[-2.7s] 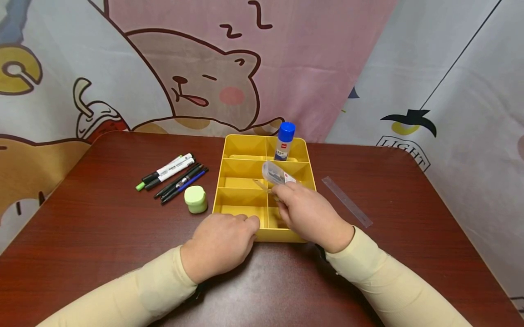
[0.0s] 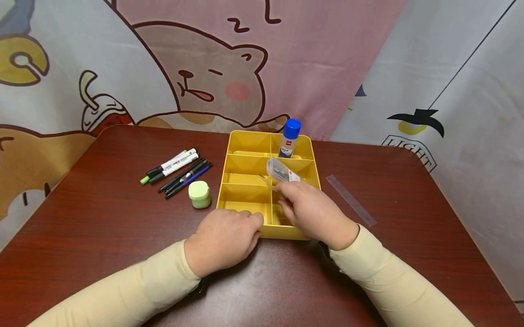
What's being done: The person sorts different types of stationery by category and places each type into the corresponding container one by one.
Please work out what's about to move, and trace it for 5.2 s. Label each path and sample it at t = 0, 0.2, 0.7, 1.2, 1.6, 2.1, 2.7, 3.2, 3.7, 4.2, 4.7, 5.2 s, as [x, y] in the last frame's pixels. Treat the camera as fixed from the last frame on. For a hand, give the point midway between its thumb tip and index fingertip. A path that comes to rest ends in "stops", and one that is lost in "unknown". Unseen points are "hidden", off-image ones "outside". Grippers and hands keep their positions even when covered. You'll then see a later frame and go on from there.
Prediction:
clear plastic ruler: [277, 189] [277, 190] [276, 194] [277, 198] [278, 198] [287, 204] stops
clear plastic ruler: [351, 200] [351, 200] [351, 200] [351, 200] [351, 200] [351, 200] [351, 200] [342, 190] stops
right hand: [280, 199] [279, 200] [277, 203] [277, 205] [282, 199] [337, 172] [349, 184] [350, 199] [349, 201] [351, 197] stops

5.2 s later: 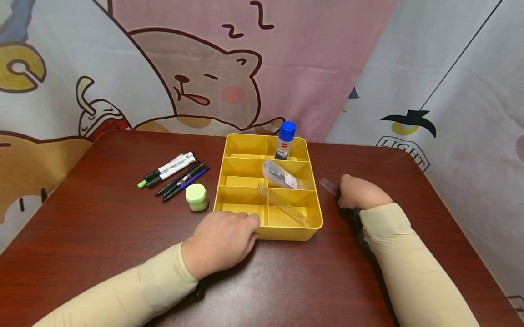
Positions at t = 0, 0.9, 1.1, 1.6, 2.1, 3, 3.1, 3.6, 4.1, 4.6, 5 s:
clear plastic ruler: [332, 188] [332, 189] [332, 189] [333, 188] [330, 184] [312, 162] [309, 163] [303, 169] [297, 168] [293, 170] [291, 171]
right hand: [348, 198] [348, 201] [347, 201] [346, 198] [342, 183] [321, 174] [318, 175] [311, 176] [305, 179] stops

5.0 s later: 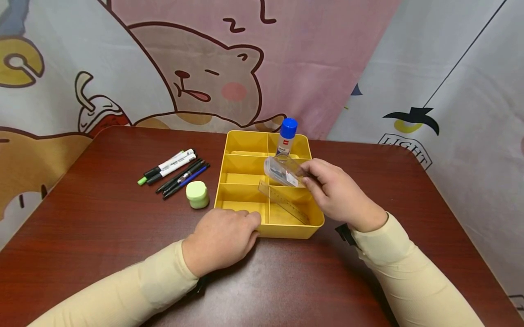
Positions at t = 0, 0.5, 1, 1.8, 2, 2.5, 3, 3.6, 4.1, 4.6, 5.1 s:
clear plastic ruler: [295, 169] [294, 169] [288, 174] [286, 176] [286, 177] [284, 179] stops
right hand: [304, 179] [302, 179] [297, 182] [295, 184] stops

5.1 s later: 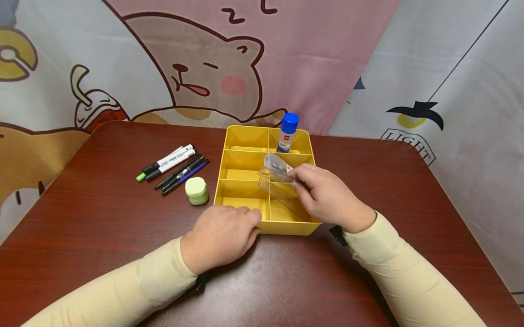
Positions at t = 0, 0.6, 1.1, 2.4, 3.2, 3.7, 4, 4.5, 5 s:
clear plastic ruler: [283, 179] [283, 179] [283, 179] [284, 179] [283, 181] [280, 183] [277, 185] [267, 191] [268, 190]
right hand: [293, 183] [293, 183] [292, 183] [293, 184] [293, 185] [290, 187] [287, 189] [278, 200] [278, 202]

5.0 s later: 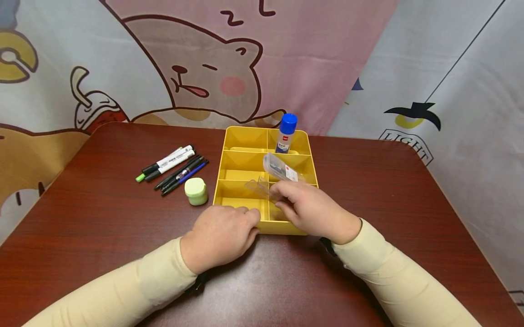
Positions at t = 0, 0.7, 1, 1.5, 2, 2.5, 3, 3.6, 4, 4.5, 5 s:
clear plastic ruler: [267, 191] [274, 191] [277, 195] [281, 201] stops
light green pencil sharpener: [196, 192] [196, 192] [196, 192] [196, 192] [196, 192] [196, 192] [198, 193] [199, 194] [200, 195] [201, 193] [197, 175]
left hand: [255, 229] [255, 229] [255, 230] [255, 230] [255, 230] [255, 232] [220, 191] [204, 194] [203, 197] [205, 195] [202, 175]
right hand: [277, 203] [278, 198] [279, 190] [297, 174] [314, 167] [314, 176] stops

